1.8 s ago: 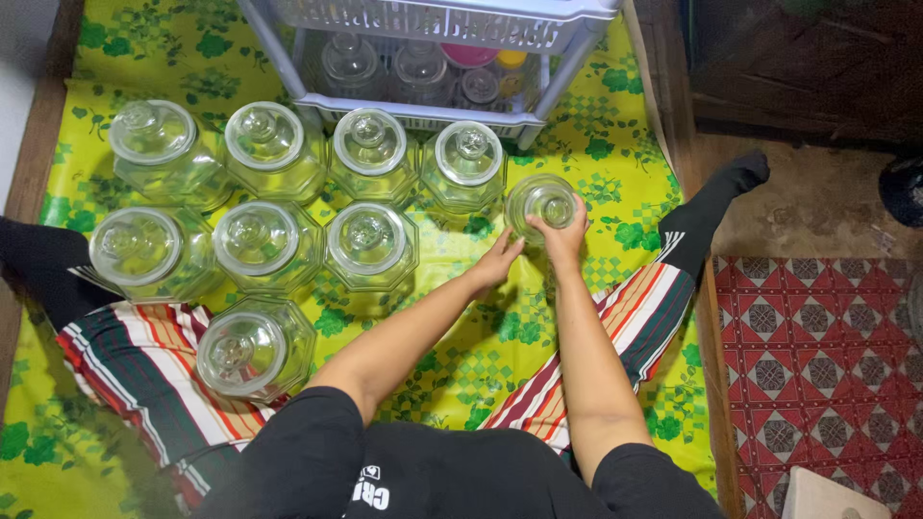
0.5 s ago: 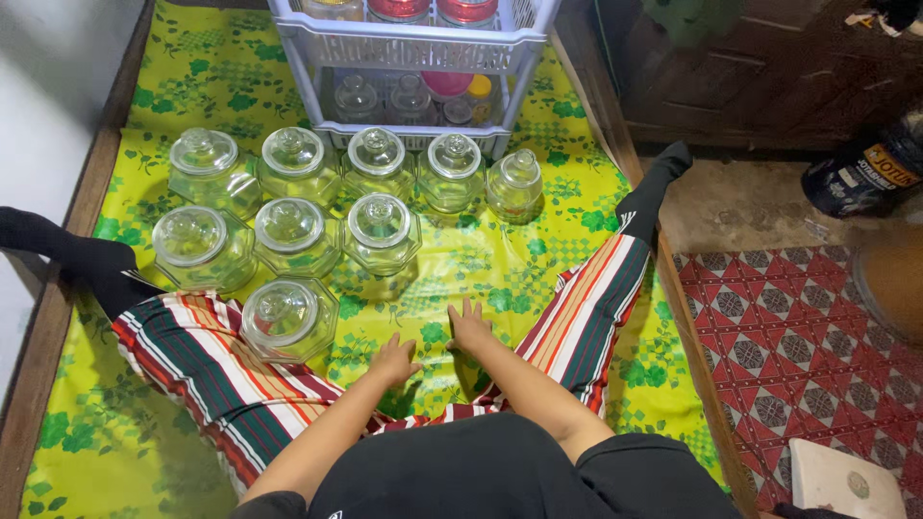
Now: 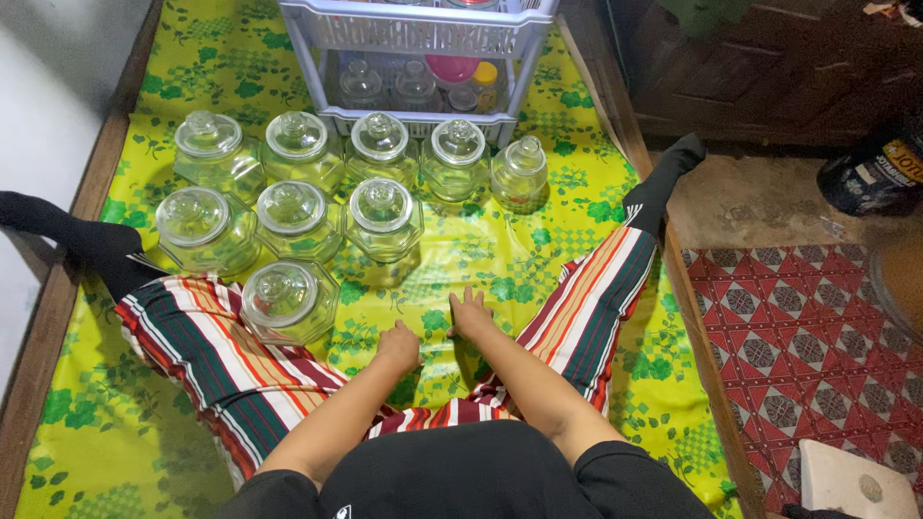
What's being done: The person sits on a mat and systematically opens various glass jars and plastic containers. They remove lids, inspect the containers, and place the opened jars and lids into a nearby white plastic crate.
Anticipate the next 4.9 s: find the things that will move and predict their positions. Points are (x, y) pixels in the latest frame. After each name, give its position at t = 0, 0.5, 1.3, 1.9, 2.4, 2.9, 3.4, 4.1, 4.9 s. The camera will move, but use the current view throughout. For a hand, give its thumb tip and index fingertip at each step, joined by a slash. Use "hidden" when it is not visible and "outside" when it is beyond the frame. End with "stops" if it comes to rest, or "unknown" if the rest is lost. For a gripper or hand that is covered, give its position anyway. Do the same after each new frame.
octagonal glass jar with lid: (288, 301) (288, 301) (288, 301) (288, 301) (295, 296) (298, 303) (399, 311) (471, 244) (473, 235)
left hand: (421, 362)/(406, 342) (421, 359)/(408, 341) (424, 358)/(409, 341) (427, 332)/(415, 322) (260, 277)/(241, 277) (258, 278)/(255, 280) (369, 291)/(365, 283) (460, 237)/(446, 223) (465, 234)/(443, 220)
right hand: (450, 336)/(452, 293) (451, 333)/(453, 292) (451, 334)/(453, 290) (451, 333)/(452, 290) (339, 311)/(344, 288) (312, 301)/(335, 273) (408, 302)/(432, 278) (493, 221)/(491, 217) (495, 213)/(492, 210)

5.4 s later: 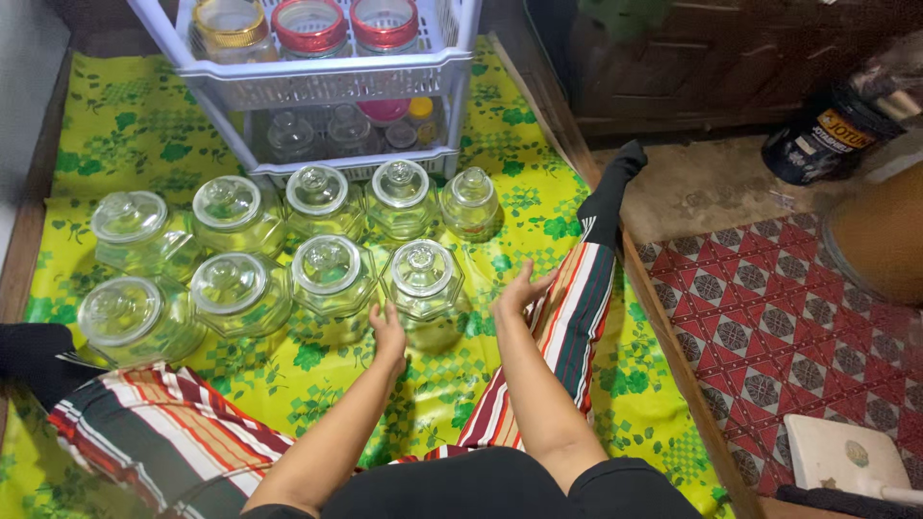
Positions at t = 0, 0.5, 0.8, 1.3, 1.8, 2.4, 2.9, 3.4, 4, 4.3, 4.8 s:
octagonal glass jar with lid: (425, 281) (428, 274) (425, 266) stops
left hand: (390, 302)/(377, 304) (366, 323)/(364, 328) (356, 332)/(354, 337) (368, 321)/(334, 299) (355, 279)/(329, 232) stops
right hand: (521, 256)/(546, 261) (445, 267)/(470, 273) (442, 260)/(469, 265) (442, 251)/(467, 254) stops

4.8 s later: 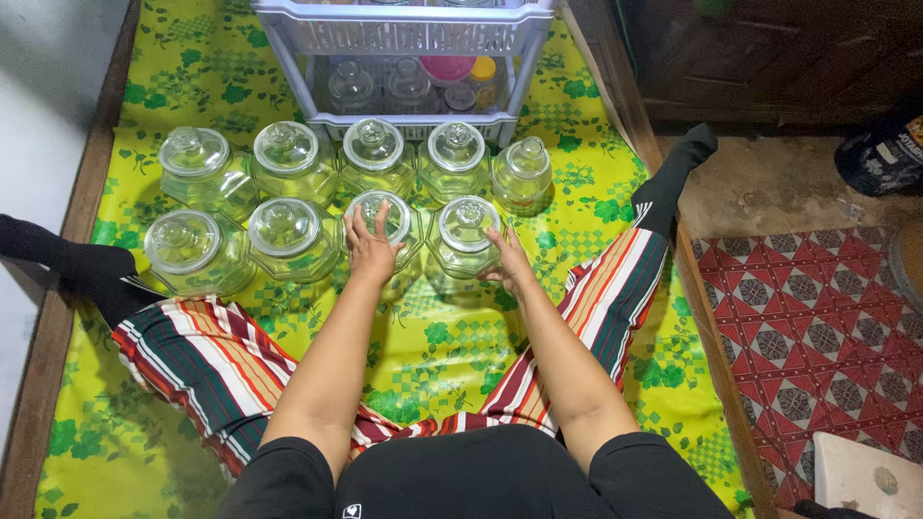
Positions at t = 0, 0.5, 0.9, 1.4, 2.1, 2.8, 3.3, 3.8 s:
left hand: (403, 245)/(384, 200) (403, 245)/(383, 201) (403, 245)/(384, 201) (403, 245)/(383, 201) (399, 258)/(381, 208) (406, 275)/(396, 234) (406, 282)/(393, 232) (408, 281)/(394, 227)
right hand: (492, 228)/(512, 228) (491, 220)/(504, 213) (491, 220)/(500, 210) (491, 222)/(497, 211) (455, 251)/(475, 205) (467, 240)/(462, 207) (468, 259)/(460, 227) (469, 249)/(470, 210)

